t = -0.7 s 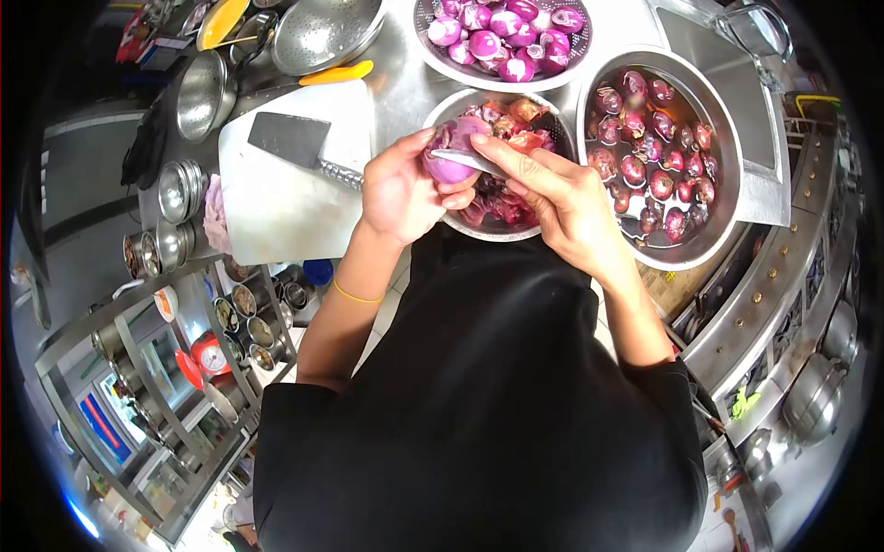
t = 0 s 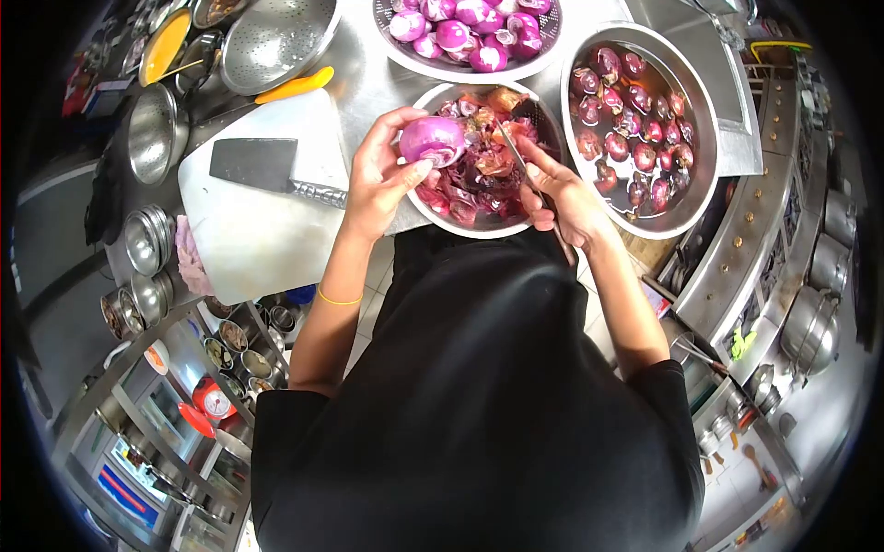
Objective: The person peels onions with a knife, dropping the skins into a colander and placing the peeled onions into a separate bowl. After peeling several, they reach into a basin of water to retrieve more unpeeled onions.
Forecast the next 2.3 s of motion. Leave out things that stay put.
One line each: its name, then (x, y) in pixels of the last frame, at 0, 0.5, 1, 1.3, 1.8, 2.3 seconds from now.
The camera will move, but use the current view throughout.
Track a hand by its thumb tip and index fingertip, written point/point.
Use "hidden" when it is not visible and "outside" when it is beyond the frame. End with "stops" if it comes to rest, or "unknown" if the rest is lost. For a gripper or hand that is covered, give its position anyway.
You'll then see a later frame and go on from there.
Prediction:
peeled red onion: (432, 141) (432, 149) (410, 149) (426, 148) stops
small paring knife: (526, 174) (507, 168) (523, 181) (528, 185) (531, 177) (523, 172)
left hand: (431, 159)/(427, 112) (448, 168)/(424, 123) (424, 164)/(401, 124) (439, 165)/(419, 127) (440, 167)/(417, 130) (446, 167)/(424, 129)
right hand: (531, 162)/(520, 137) (516, 180)/(532, 127) (531, 180)/(545, 133) (541, 185)/(554, 136) (535, 191)/(541, 137) (531, 178)/(563, 138)

